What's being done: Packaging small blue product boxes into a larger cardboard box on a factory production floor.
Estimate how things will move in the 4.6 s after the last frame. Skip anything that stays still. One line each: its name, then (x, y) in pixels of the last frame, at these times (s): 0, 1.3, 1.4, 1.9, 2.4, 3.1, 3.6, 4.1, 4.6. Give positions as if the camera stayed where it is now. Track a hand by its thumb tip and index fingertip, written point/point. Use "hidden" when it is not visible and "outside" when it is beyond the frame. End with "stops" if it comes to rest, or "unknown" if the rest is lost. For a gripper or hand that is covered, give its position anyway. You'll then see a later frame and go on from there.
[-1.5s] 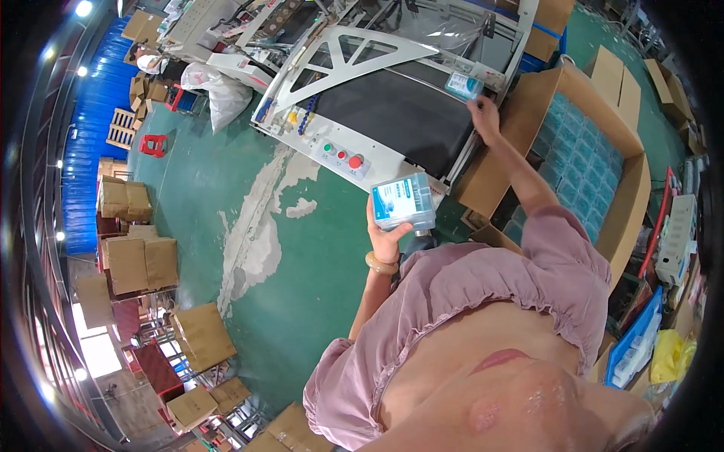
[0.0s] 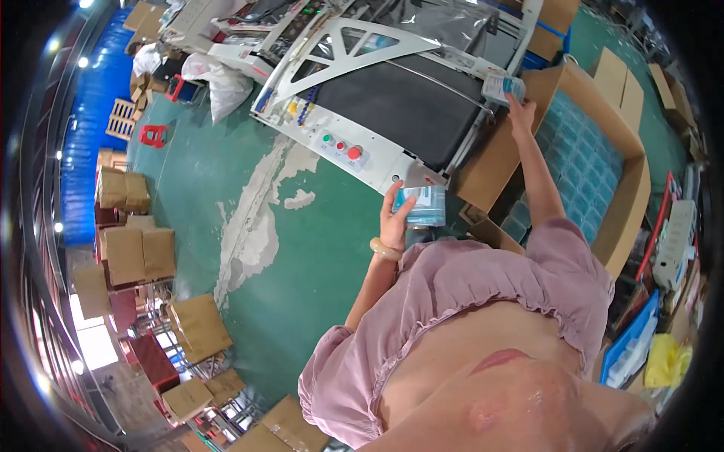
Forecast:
blue clear plastic box pack: (502, 89) (417, 64) (417, 64) (417, 64) (417, 64) hidden hidden hidden hidden
blue clear plastic box pack: (421, 206) (426, 198) (427, 198) (454, 136) (493, 96) (467, 86) (402, 47) stops
blue clear plastic box pack: hidden hidden hidden hidden hidden hidden (555, 110) (555, 110) (586, 111)
blue clear plastic box pack: hidden hidden hidden hidden hidden hidden (547, 126) (550, 120) (585, 134)
blue clear plastic box pack: hidden hidden hidden hidden hidden hidden (544, 137) (548, 127) (588, 151)
blue clear plastic box pack: hidden hidden hidden hidden hidden hidden (535, 150) (541, 141) (584, 167)
blue clear plastic box pack: hidden hidden hidden hidden hidden hidden hidden (533, 157) (580, 180)
left hand: (414, 201)/(404, 184) (404, 186)/(411, 182) (406, 186)/(412, 181) (397, 188)/(409, 187) (380, 191)/(391, 192) (497, 201)/(499, 201) (535, 163)/(524, 166) (532, 142)/(533, 151) (547, 167)/(552, 130)
right hand: (506, 92)/(516, 97) (448, 209)/(438, 177) (450, 208)/(439, 178) (467, 143)/(475, 123) (503, 96)/(511, 110) (476, 94)/(481, 102) (565, 112)/(571, 105) (554, 97)/(566, 95) (617, 164)/(636, 123)

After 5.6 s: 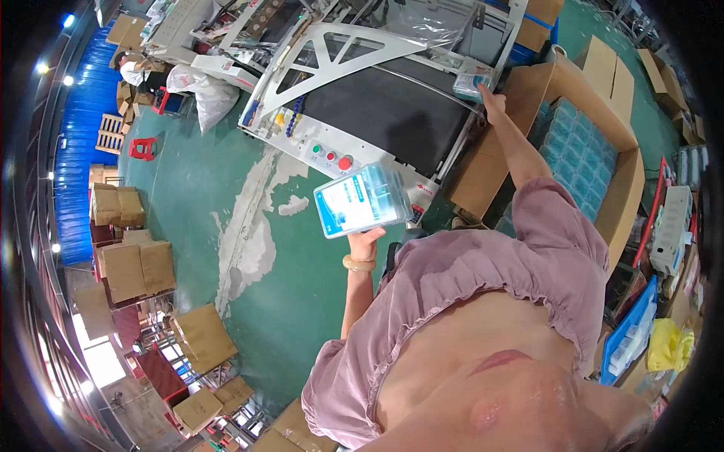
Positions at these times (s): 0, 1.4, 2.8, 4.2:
blue clear plastic box pack: (472, 86) (387, 68) hidden hidden
blue clear plastic box pack: (354, 202) (463, 119) (439, 79) (439, 79)
blue clear plastic box pack: (382, 197) (424, 188) (397, 190) (501, 84)
blue clear plastic box pack: (396, 198) (431, 204) (414, 199) (406, 193)
blue clear plastic box pack: (405, 201) (430, 214) (420, 213) (422, 212)
left hand: (384, 233)/(363, 204) (426, 220)/(395, 180) (409, 224)/(382, 194) (413, 221)/(385, 187)
right hand: (477, 83)/(496, 97) (485, 138)/(488, 115) (442, 151)/(434, 129) (505, 86)/(507, 94)

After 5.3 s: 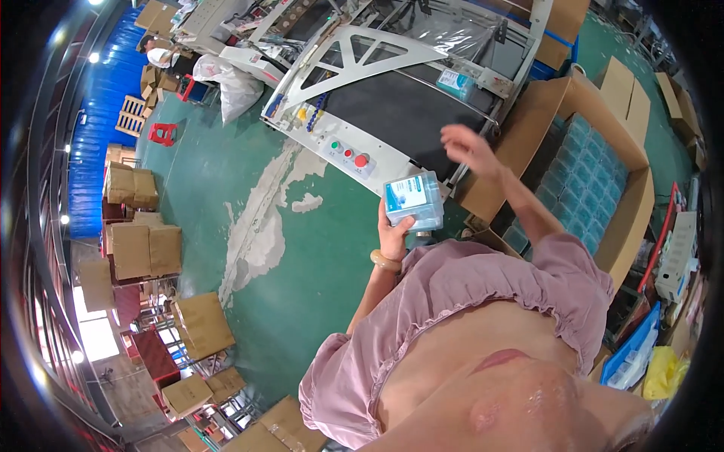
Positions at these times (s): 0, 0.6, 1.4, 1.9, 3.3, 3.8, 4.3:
blue clear plastic box pack: (411, 195) (457, 155) (502, 106) (489, 95) (399, 43) (399, 43) hidden
blue clear plastic box pack: (423, 218) (439, 216) (424, 221) (425, 217) (516, 101) (490, 101) (467, 82)
left hand: (412, 218)/(392, 194) (431, 208)/(423, 187) (413, 216)/(406, 196) (413, 211)/(408, 192) (406, 206)/(412, 201) (410, 214)/(416, 212) (514, 226)/(514, 225)
right hand: (449, 158)/(444, 139) (471, 163)/(466, 154) (504, 104)/(511, 115) (494, 100)/(502, 111) (517, 103)/(531, 110) (496, 102)/(507, 117) (548, 152)/(554, 148)

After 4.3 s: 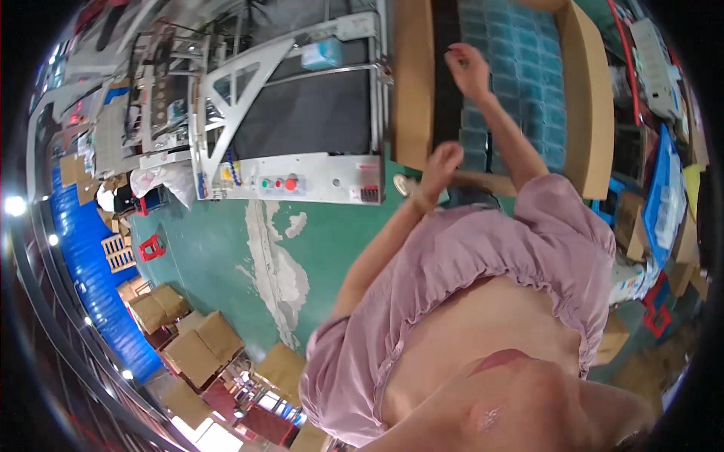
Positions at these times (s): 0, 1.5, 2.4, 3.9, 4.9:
blue clear plastic box pack: hidden (501, 77) (351, 37) (253, 97) hidden
blue clear plastic box pack: hidden (516, 101) (317, 205) (268, 113) (181, 161)
blue clear plastic box pack: hidden (504, 129) (341, 181) (343, 185) (329, 207)
blue clear plastic box pack: hidden (497, 151) (358, 174) (368, 174) (351, 194)
blue clear plastic box pack: hidden (496, 168) (368, 178) (377, 179) (363, 193)
left hand: (458, 153)/(460, 150) (468, 118)/(493, 130) (361, 220)/(335, 199) (374, 207)/(331, 182) (362, 223)/(328, 207)
right hand: (447, 56)/(452, 47) (516, 91)/(530, 63) (343, 31)/(362, 35) (363, 56)/(366, 28) (334, 105)/(327, 98)

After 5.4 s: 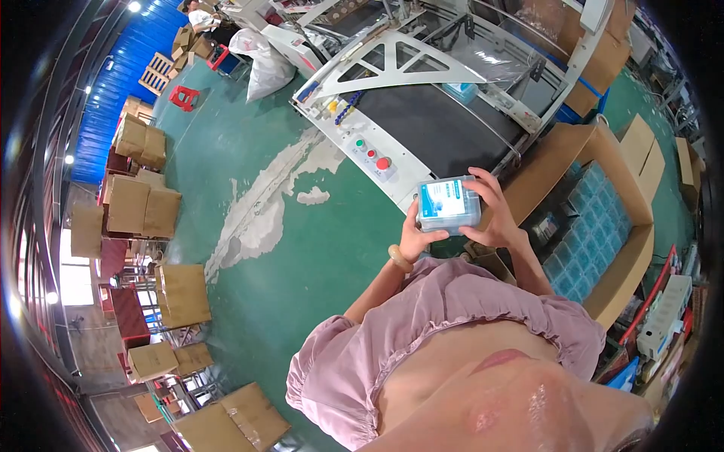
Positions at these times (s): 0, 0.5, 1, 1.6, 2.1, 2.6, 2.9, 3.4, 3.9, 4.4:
blue clear plastic box pack: (448, 201) (523, 135) (527, 124) (509, 127) (431, 64) (431, 64) (431, 64) (431, 64) hidden hidden
blue clear plastic box pack: (449, 221) (438, 210) (436, 209) (437, 207) (438, 203) (442, 208) (479, 161) (524, 134) (500, 122) (448, 57)
blue clear plastic box pack: (449, 231) (452, 226) (441, 227) (440, 227) (438, 229) (443, 235) (443, 227) (432, 229) (428, 231) (435, 221)
left hand: (445, 236)/(429, 197) (441, 236)/(419, 199) (432, 236)/(412, 200) (430, 234)/(409, 200) (422, 214)/(421, 198) (429, 215)/(429, 204) (432, 216)/(428, 199) (420, 222)/(416, 205) (415, 223)/(412, 209) (414, 206)/(428, 207)
right hand: (465, 229)/(469, 183) (530, 158)/(532, 147) (529, 130)/(531, 141) (514, 134)/(519, 142) (451, 229)/(446, 189) (454, 223)/(457, 187) (493, 167)/(492, 161) (529, 135)/(535, 148) (506, 133)/(511, 142) (454, 240)/(451, 205)

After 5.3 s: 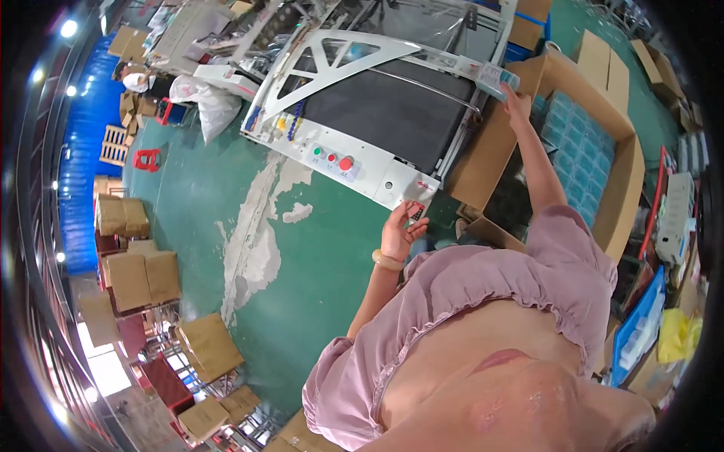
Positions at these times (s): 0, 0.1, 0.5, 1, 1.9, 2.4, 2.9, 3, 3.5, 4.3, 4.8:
blue clear plastic box pack: (497, 81) (502, 81) (465, 90) (435, 73) (435, 73) hidden hidden hidden hidden hidden hidden
blue clear plastic box pack: hidden hidden hidden (565, 104) (609, 108) (480, 112) (488, 73) (471, 81) (458, 79) (375, 74) (375, 74)
blue clear plastic box pack: hidden hidden hidden (556, 126) (589, 133) (465, 160) (349, 210) (337, 219) (365, 192) (412, 179) (466, 62)
stack of blue clear plastic boxes: hidden hidden hidden (553, 137) (576, 146) (474, 183) (382, 206) (372, 212) (394, 196) (416, 205) (387, 201)
left hand: (402, 207)/(412, 203) (411, 207)/(421, 204) (442, 209)/(448, 209) (538, 158)/(538, 162) (544, 156)/(540, 126) (460, 199)/(444, 147) (381, 236)/(355, 209) (370, 241)/(342, 218) (391, 224)/(366, 196) (419, 218)/(385, 181) (401, 225)/(364, 195)
right hand: (501, 83)/(506, 95) (504, 84)/(509, 98) (469, 89)/(485, 101) (556, 104)/(563, 97) (608, 151)/(629, 122) (514, 156)/(511, 99) (492, 70)/(498, 82) (477, 74)/(492, 88) (462, 80)/(482, 76) (440, 201)/(422, 155) (475, 67)/(478, 74)

